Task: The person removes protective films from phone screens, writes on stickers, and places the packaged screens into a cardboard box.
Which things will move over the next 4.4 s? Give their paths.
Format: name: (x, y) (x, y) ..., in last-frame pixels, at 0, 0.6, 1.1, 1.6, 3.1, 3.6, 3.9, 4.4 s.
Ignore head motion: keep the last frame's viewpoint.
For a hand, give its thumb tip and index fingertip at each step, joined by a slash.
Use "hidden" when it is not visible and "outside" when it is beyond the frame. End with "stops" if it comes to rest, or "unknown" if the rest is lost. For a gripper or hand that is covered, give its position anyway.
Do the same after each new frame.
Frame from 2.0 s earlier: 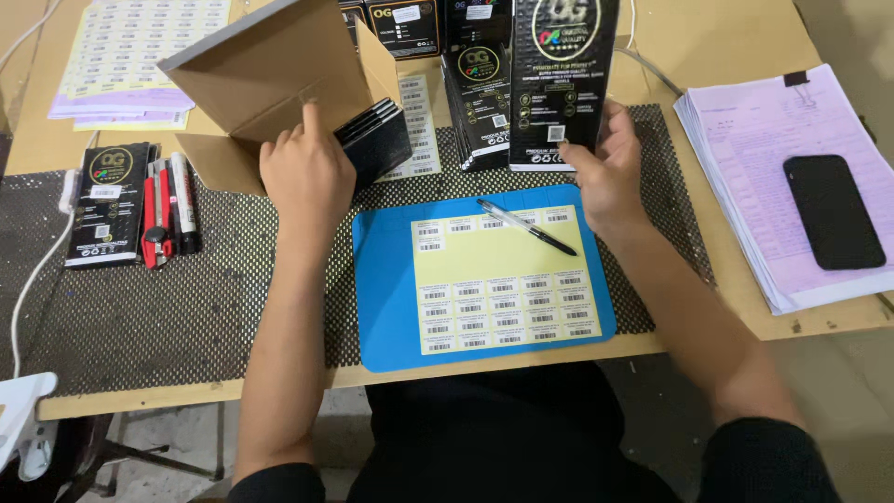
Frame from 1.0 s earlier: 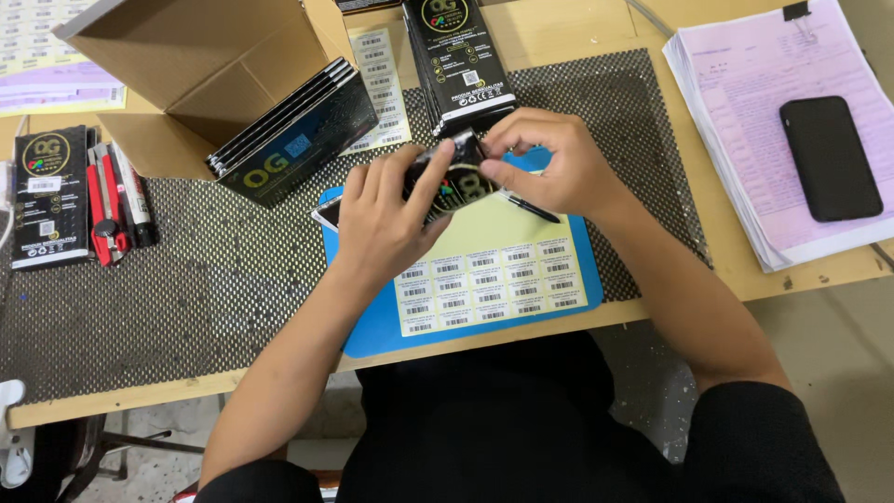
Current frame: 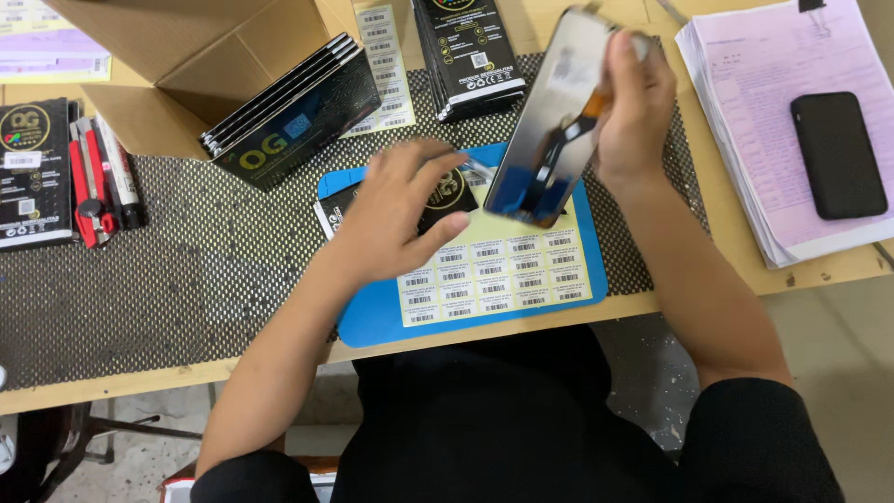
phone screen with orange flex cable: (556, 119) (441, 82) (485, 96) (485, 118) (574, 58) (549, 45) (501, 61) (501, 75)
left hand: (462, 218)/(465, 158) (426, 174)/(428, 141) (479, 218)/(493, 223) (451, 218)/(466, 250) (497, 229)/(485, 179) (499, 249)/(503, 228) (480, 229)/(487, 211) (480, 234)/(484, 212)
right hand: (619, 40)/(608, 64) (483, 183)/(471, 176) (516, 178)/(511, 183) (521, 179)/(502, 182) (603, 75)/(588, 78) (562, 87)/(547, 91) (517, 137)/(498, 129) (520, 138)/(503, 131)

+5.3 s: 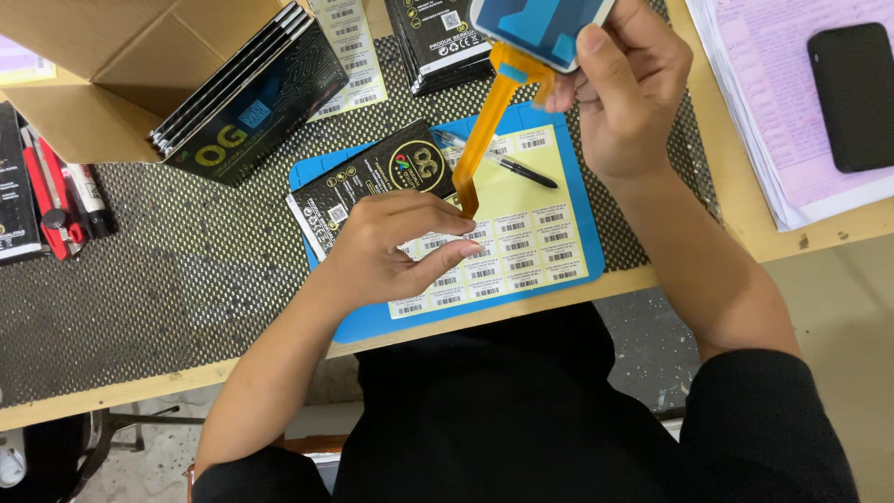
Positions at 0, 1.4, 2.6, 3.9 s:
phone screen with orange flex cable: (545, 20) (389, 142) (396, 72) (454, 80)
left hand: (479, 253)/(472, 236) (443, 209)/(438, 203) (327, 136)/(334, 112) (436, 168)/(420, 109)
right hand: (585, 30)/(563, 43) (458, 183)/(432, 198) (759, 65)/(817, 55) (509, 45)/(523, 73)

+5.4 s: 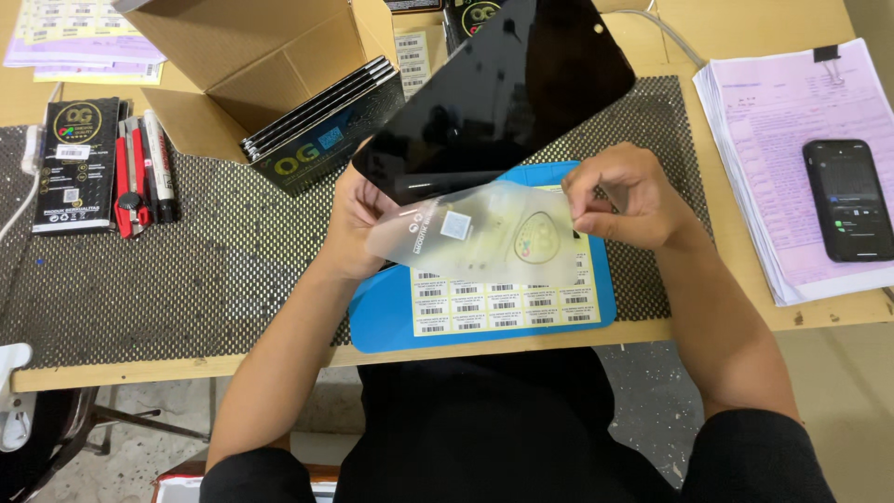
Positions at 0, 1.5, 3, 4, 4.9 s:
phone screen with orange flex cable: (496, 98) (496, 191) (494, 96) (490, 106) (515, 150)
clear printed protective film: (482, 232) (494, 183) (522, 146) (490, 106) (515, 150)
left hand: (433, 213)/(415, 154) (411, 156)/(438, 174) (458, 197)/(443, 129) (448, 177)/(444, 137) (454, 194)/(454, 135)
right hand: (572, 221)/(575, 221) (608, 155)/(609, 158) (648, 128)/(649, 138) (495, 205)/(471, 179) (563, 135)/(587, 116)

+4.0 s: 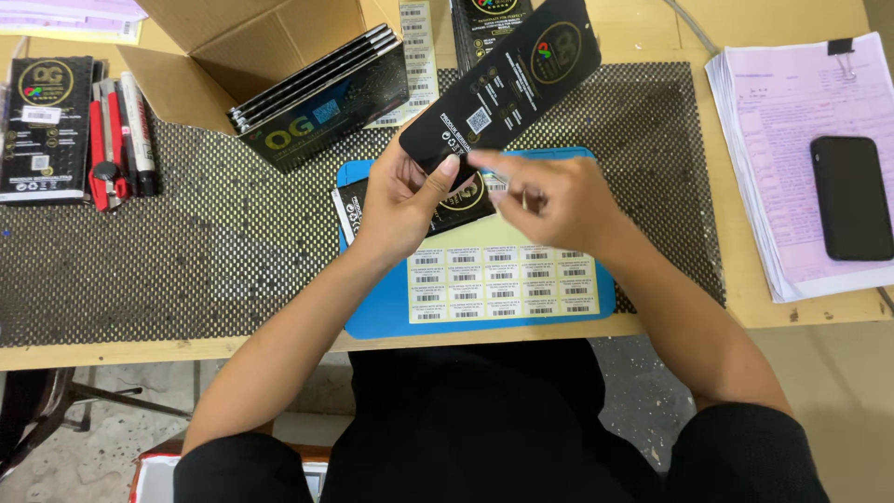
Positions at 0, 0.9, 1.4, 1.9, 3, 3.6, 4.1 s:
phone screen with orange flex cable: (500, 84) (525, 132) (567, 168) (492, 91) (521, 112) (525, 107) (609, 78)
clear printed protective film: (500, 84) (525, 132) hidden hidden hidden hidden hidden
left hand: (451, 158)/(449, 115) (458, 177)/(460, 113) (486, 204)/(506, 214) (455, 155)/(477, 139) (481, 217)/(497, 238) (512, 217)/(512, 202) (508, 224)/(506, 172)
right hand: (499, 190)/(475, 162) (577, 119)/(603, 99) (592, 141)/(609, 130) (495, 182)/(491, 171) (537, 185)/(526, 182) (525, 179)/(515, 171) (621, 107)/(607, 116)

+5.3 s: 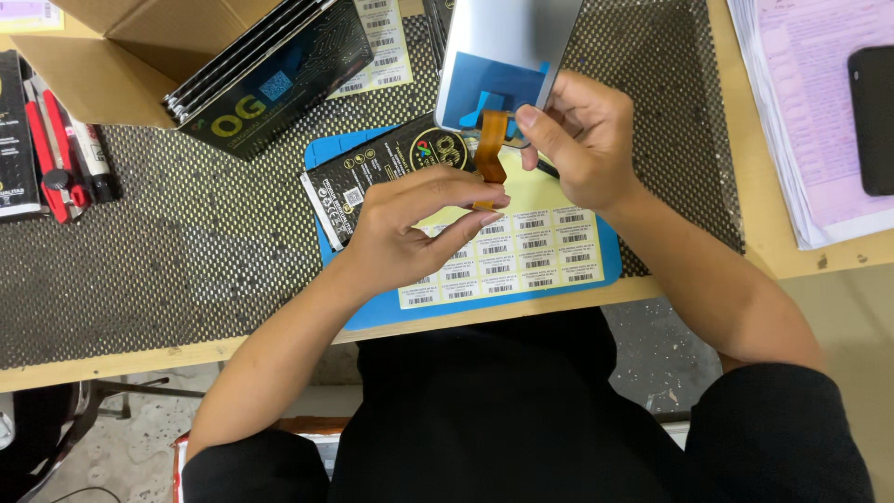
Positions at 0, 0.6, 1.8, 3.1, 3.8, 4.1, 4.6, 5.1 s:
phone screen with orange flex cable: (506, 42) (471, 76) (551, 123) (382, 99) (427, 101) (426, 109) (436, 118) (442, 121)
black and clear pen: (539, 163) hidden hidden (493, 159) (502, 245) stops
left hand: (494, 217)/(505, 197) (484, 189)/(491, 183) (511, 256)/(512, 245) (363, 106)/(371, 74) (452, 168)/(416, 89) (444, 159)/(415, 87) (449, 160)/(421, 88) (453, 164)/(428, 90)
right hand: (520, 112)/(511, 112) (517, 176)/(488, 174) (567, 112)/outside (508, 168)/(498, 145) (564, 142)/(547, 133) stops

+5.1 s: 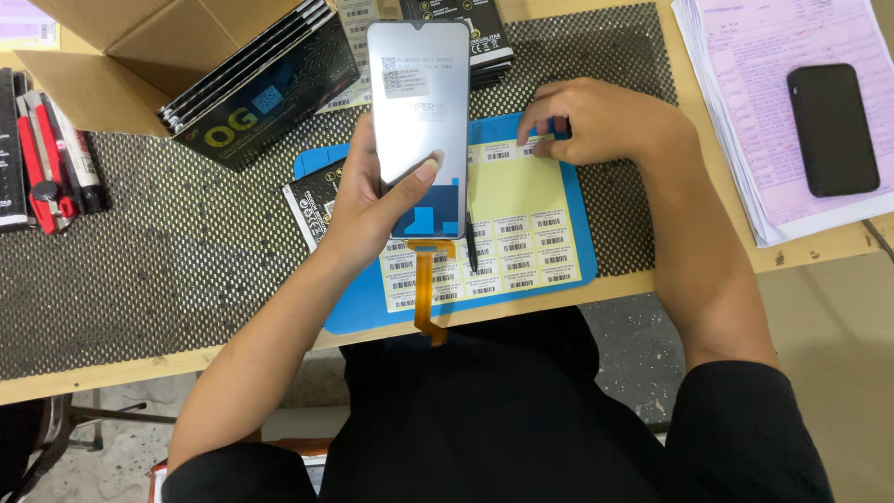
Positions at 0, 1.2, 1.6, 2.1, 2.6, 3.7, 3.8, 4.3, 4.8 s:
phone screen with orange flex cable: (420, 130) (436, 139) (461, 165) (465, 163) (410, 159) (442, 163) stops
black and clear pen: (469, 226) (469, 226) (469, 226) (469, 226) (469, 226) (538, 135) (525, 134) (484, 144) (480, 145)
small white barcode sticker: (535, 147) (528, 124) (481, 155) (459, 152) (405, 146) (433, 151) (437, 155) (442, 163) (441, 162)
left hand: (431, 169)/(408, 103) (449, 177)/(428, 137) (471, 197)/(463, 157) (470, 194)/(457, 170) (369, 130)/(403, 118) (423, 160)/(425, 140) (432, 166)/(429, 145) (438, 173)/(422, 136) (438, 174)/(420, 134)
right hand: (537, 149)/(520, 146) (536, 110)/(524, 111) (489, 144)/(494, 104) (463, 143)/(492, 120) (482, 162)/(522, 175) (470, 147)/(492, 143) (462, 144)/(483, 146) (458, 134)/(486, 158) (460, 132)/(485, 154)

